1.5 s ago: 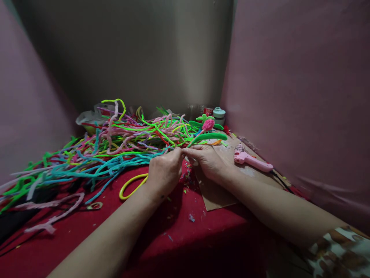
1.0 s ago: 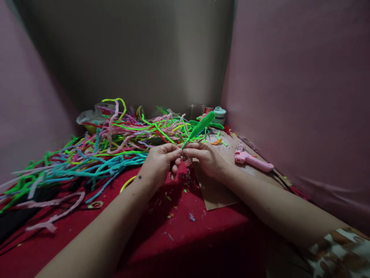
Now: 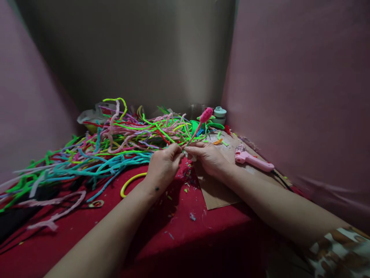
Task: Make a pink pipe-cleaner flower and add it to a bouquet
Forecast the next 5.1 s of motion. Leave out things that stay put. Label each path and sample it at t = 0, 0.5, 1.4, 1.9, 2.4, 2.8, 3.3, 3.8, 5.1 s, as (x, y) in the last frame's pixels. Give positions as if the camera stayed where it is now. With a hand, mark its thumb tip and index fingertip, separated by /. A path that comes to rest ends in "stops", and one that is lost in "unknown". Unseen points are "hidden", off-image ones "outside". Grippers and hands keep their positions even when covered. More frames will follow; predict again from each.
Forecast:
pink pipe-cleaner tulip with leaf: (201, 123) (197, 124) (204, 121) (206, 124) (198, 122) (199, 124) (206, 127) (199, 122) (207, 133)
right hand: (186, 150)/(190, 154) (186, 150)/(186, 154) (186, 149)/(185, 155) (186, 146)/(192, 155) (185, 150)/(187, 158) (186, 151)/(180, 149) (186, 150)/(190, 155) (185, 152)/(185, 155) (184, 150)/(192, 158)

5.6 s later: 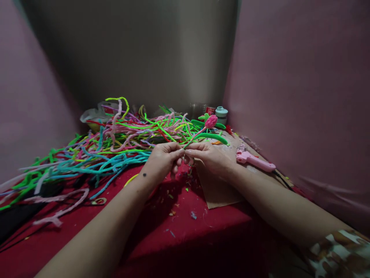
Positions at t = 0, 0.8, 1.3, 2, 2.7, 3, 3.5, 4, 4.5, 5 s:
pink pipe-cleaner tulip with leaf: (205, 128) (201, 120) (191, 118) (202, 135) (194, 144) stops
red and yellow scissors: (131, 181) (131, 181) (131, 181) (131, 181) (152, 184) (169, 192) (176, 192) (181, 185) (180, 190) (163, 179)
white tape roll: hidden hidden hidden (200, 163) (205, 166) (205, 166) (207, 166) (206, 165) (210, 158) (206, 154)
left hand: (187, 152)/(186, 158) (184, 154)/(184, 158) (184, 147)/(179, 152) (186, 155)/(186, 161) (158, 191)/(158, 184) (183, 202)/(190, 194) (189, 201)/(197, 194) (195, 197)/(198, 196) (192, 206)/(192, 207) unknown
right hand: (186, 153)/(187, 162) (185, 146)/(193, 157) (186, 147)/(189, 156) (195, 154)/(200, 163) (197, 159)/(196, 164) (196, 158)/(198, 164) (198, 159)/(199, 163) (197, 158)/(201, 162) (204, 150)/(204, 153) (203, 145)/(202, 147)

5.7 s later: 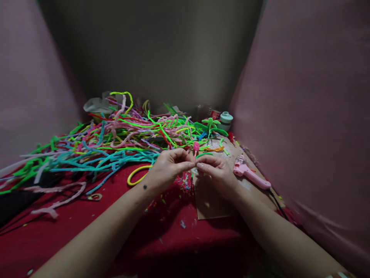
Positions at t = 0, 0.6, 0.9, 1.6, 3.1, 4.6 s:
pink pipe-cleaner tulip with leaf: (196, 151) (196, 151) (196, 151) (196, 151) (190, 130) (216, 136)
white tape roll: (203, 171) (200, 170) (198, 167) (199, 160) (212, 182) (212, 182)
left hand: (197, 163)/(193, 166) (193, 166)/(191, 169) (190, 164)/(189, 169) (195, 171)/(194, 168) (193, 160)/(184, 157) (192, 164)/(186, 166)
right hand: (198, 166)/(194, 167) (196, 170)/(191, 170) (196, 166)/(191, 160) (202, 165)/(199, 156) (190, 165)/(191, 165) (196, 159)/(195, 164)

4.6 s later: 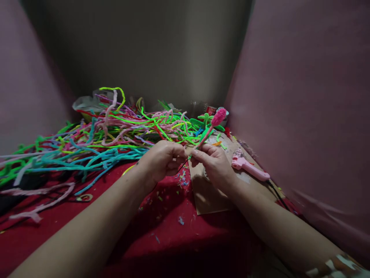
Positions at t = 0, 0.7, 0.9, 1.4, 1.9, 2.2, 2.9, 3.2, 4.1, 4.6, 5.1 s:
pink pipe-cleaner tulip with leaf: (212, 127) (203, 134) (203, 134) (213, 128) (216, 127) (217, 126) (220, 124) (216, 122) (193, 130) stops
left hand: (188, 156)/(182, 158) (196, 158)/(197, 158) (194, 156)/(194, 160) (200, 152)/(194, 154) (194, 153)/(191, 161) (194, 149)/(193, 155) (202, 154)/(196, 164) (200, 153)/(195, 163) (187, 144)/(192, 140) (188, 149)/(188, 151) (182, 146)/(188, 144)
right hand: (192, 151)/(192, 157) (196, 153)/(195, 157) (195, 154)/(195, 157) (195, 151)/(194, 158) (196, 149)/(197, 157) (199, 147)/(201, 155) (199, 148)/(200, 155) (200, 146)/(195, 147) (188, 158)/(190, 168) stops

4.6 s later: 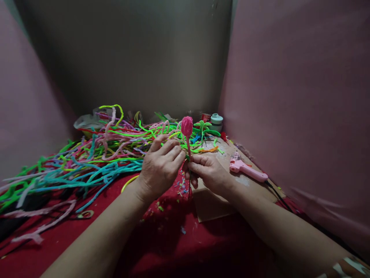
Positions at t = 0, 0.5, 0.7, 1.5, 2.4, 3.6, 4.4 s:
pink pipe-cleaner tulip with leaf: (187, 138) (187, 138) (191, 135) (199, 132) (177, 121) (169, 120) (187, 120)
light green pipe-cleaner flower: (202, 127) (202, 127) (202, 127) (202, 127) (201, 126) hidden (190, 124)
left hand: (184, 157)/(185, 159) (178, 154)/(184, 152) (173, 150)/(179, 148) (196, 168)/(194, 172) (182, 151)/(181, 158) (182, 151)/(178, 155) (183, 150)/(180, 154)
right hand: (186, 165)/(189, 174) (186, 164)/(187, 172) (188, 161)/(186, 168) (190, 154)/(184, 156) (200, 128)/(203, 128) unknown

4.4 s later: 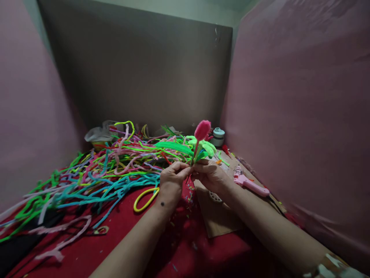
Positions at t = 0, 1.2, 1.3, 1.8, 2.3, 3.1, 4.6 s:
pink pipe-cleaner tulip with leaf: (198, 141) (199, 137) (197, 135) (176, 125) (167, 125) (175, 128) (189, 132)
light green pipe-cleaner flower: (202, 146) (204, 145) (203, 144) (181, 132) (173, 132) (178, 136) (184, 142)
left hand: (195, 168)/(192, 171) (201, 174)/(198, 177) (199, 172)/(196, 175) (185, 161)/(185, 167) (182, 160)/(182, 165) (189, 164)/(186, 166) (197, 172)/(194, 177)
right hand: (193, 168)/(194, 166) (196, 168)/(191, 169) (194, 169)/(189, 169) (210, 150)/(213, 148) unknown

